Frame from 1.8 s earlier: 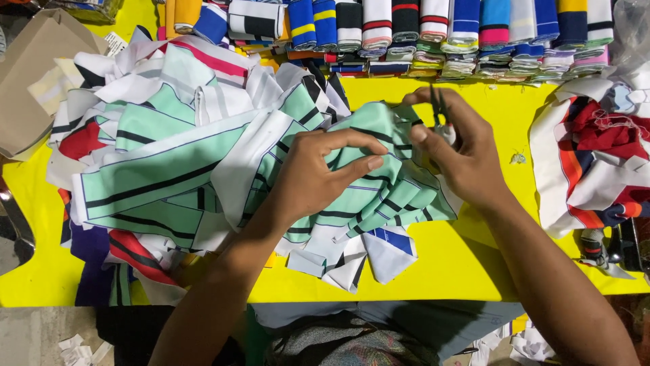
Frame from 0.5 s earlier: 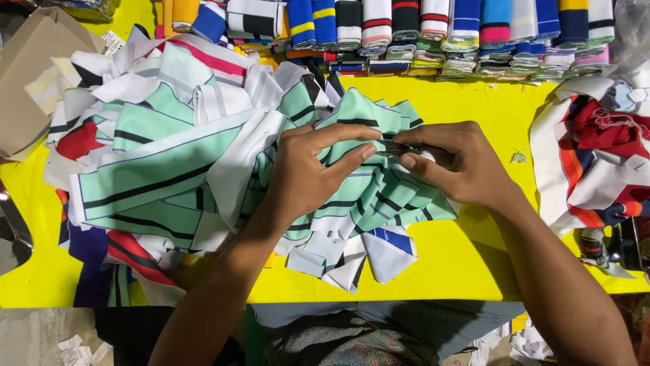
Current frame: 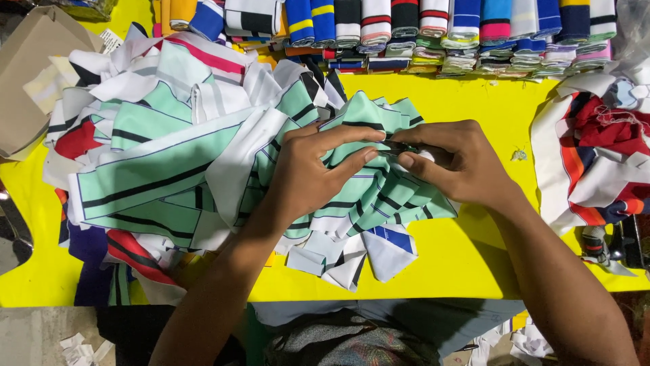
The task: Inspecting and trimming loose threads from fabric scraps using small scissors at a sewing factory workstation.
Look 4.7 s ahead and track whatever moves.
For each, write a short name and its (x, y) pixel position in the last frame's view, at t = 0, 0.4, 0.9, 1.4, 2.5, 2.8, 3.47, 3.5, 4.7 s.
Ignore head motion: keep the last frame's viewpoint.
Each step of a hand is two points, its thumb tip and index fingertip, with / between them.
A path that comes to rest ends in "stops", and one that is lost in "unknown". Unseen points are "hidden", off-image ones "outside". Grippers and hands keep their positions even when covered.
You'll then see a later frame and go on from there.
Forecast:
left hand: (374, 149)/(384, 134) (374, 151)/(385, 136) (377, 154)/(388, 137) (377, 155)/(388, 137) (377, 154)/(388, 137) (378, 154)/(390, 139) (379, 156)/(388, 137) (379, 156)/(388, 137) (378, 154)/(388, 148)

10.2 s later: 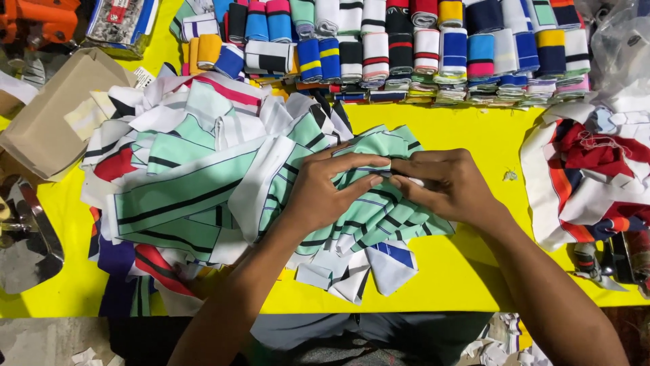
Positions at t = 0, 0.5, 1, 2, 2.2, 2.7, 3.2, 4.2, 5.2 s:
small thread snips with black blades: (402, 178) (404, 177) (405, 177) (447, 161) (453, 161) (437, 158) (430, 154) (442, 136) (409, 175)
left hand: (377, 176)/(386, 162) (381, 176)/(388, 162) (377, 175)/(389, 163) (364, 170)/(371, 150) (357, 163)/(361, 164) (361, 167)/(357, 151) (372, 177)/(383, 167) (370, 171)/(382, 166) (376, 173)/(383, 160)
right hand: (397, 181)/(381, 163) (397, 179)/(381, 161) (399, 180)/(383, 163) (417, 176)/(413, 166) (420, 174)/(415, 165) (412, 166)/(407, 171) (410, 160)/(402, 167) (427, 140)/(412, 119) (402, 183)/(388, 168)

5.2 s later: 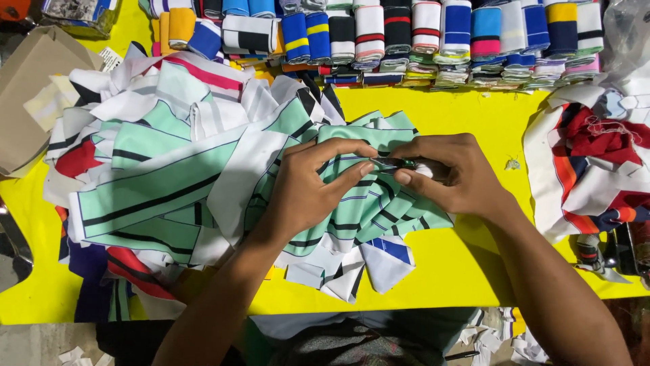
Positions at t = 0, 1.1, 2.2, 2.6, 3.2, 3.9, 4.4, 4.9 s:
left hand: (370, 164)/(377, 149) (372, 173)/(386, 155) (375, 175)/(388, 158) (373, 175)/(387, 156) (373, 176)/(387, 156) (373, 176)/(388, 156) (378, 177)/(393, 156) (366, 167)/(384, 155)

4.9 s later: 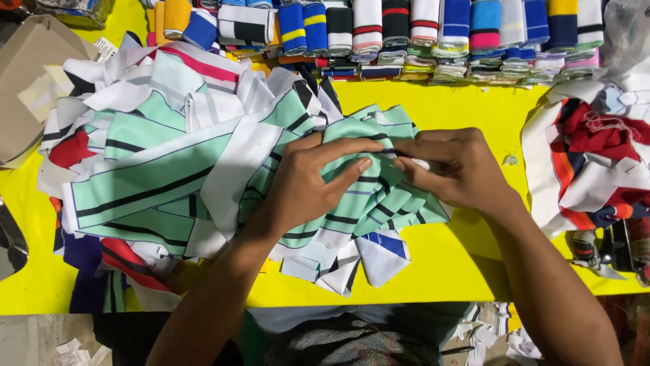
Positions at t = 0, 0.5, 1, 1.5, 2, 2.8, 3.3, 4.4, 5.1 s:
small thread snips with black blades: (405, 160) (406, 162) (400, 165) (397, 168) stops
left hand: (363, 161)/(381, 148) (368, 156)/(378, 148) (365, 166)/(378, 155) (364, 171)/(377, 162) (366, 176)/(378, 166) (366, 175)/(378, 165) (366, 175)/(378, 165) (360, 170)/(375, 165) (362, 176)/(376, 165)
right hand: (399, 161)/(381, 148) (398, 164)/(381, 147) (397, 171)/(382, 154) (391, 178)/(378, 158) (391, 181)/(378, 161) (391, 180)/(378, 160) (391, 179)/(378, 159) (393, 177)/(379, 159) (388, 180)/(376, 162)

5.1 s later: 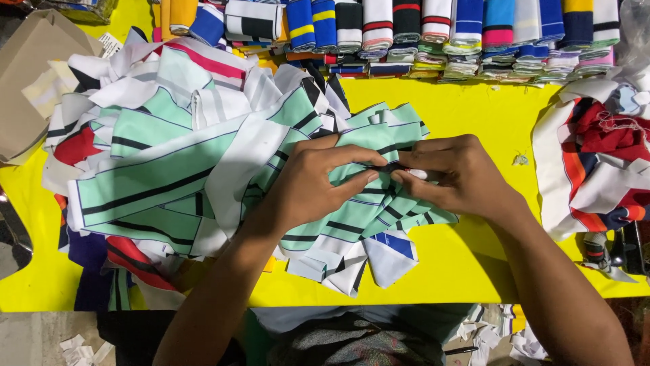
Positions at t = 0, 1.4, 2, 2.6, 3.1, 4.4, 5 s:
small thread snips with black blades: (402, 171) (402, 171) (400, 172) (398, 174) (397, 174) (401, 174) (426, 157)
left hand: (370, 174)/(384, 163) (372, 177)/(385, 166) (370, 178)/(385, 166) (371, 177)/(384, 167) (371, 177)/(386, 166) (372, 178)/(387, 165) (364, 153)/(384, 141)
right hand: (396, 179)/(383, 161) (397, 181)/(383, 163) (397, 182)/(384, 166) (396, 182)/(382, 165) (392, 184)/(379, 166) (394, 185)/(379, 166) (428, 164)/(404, 147)

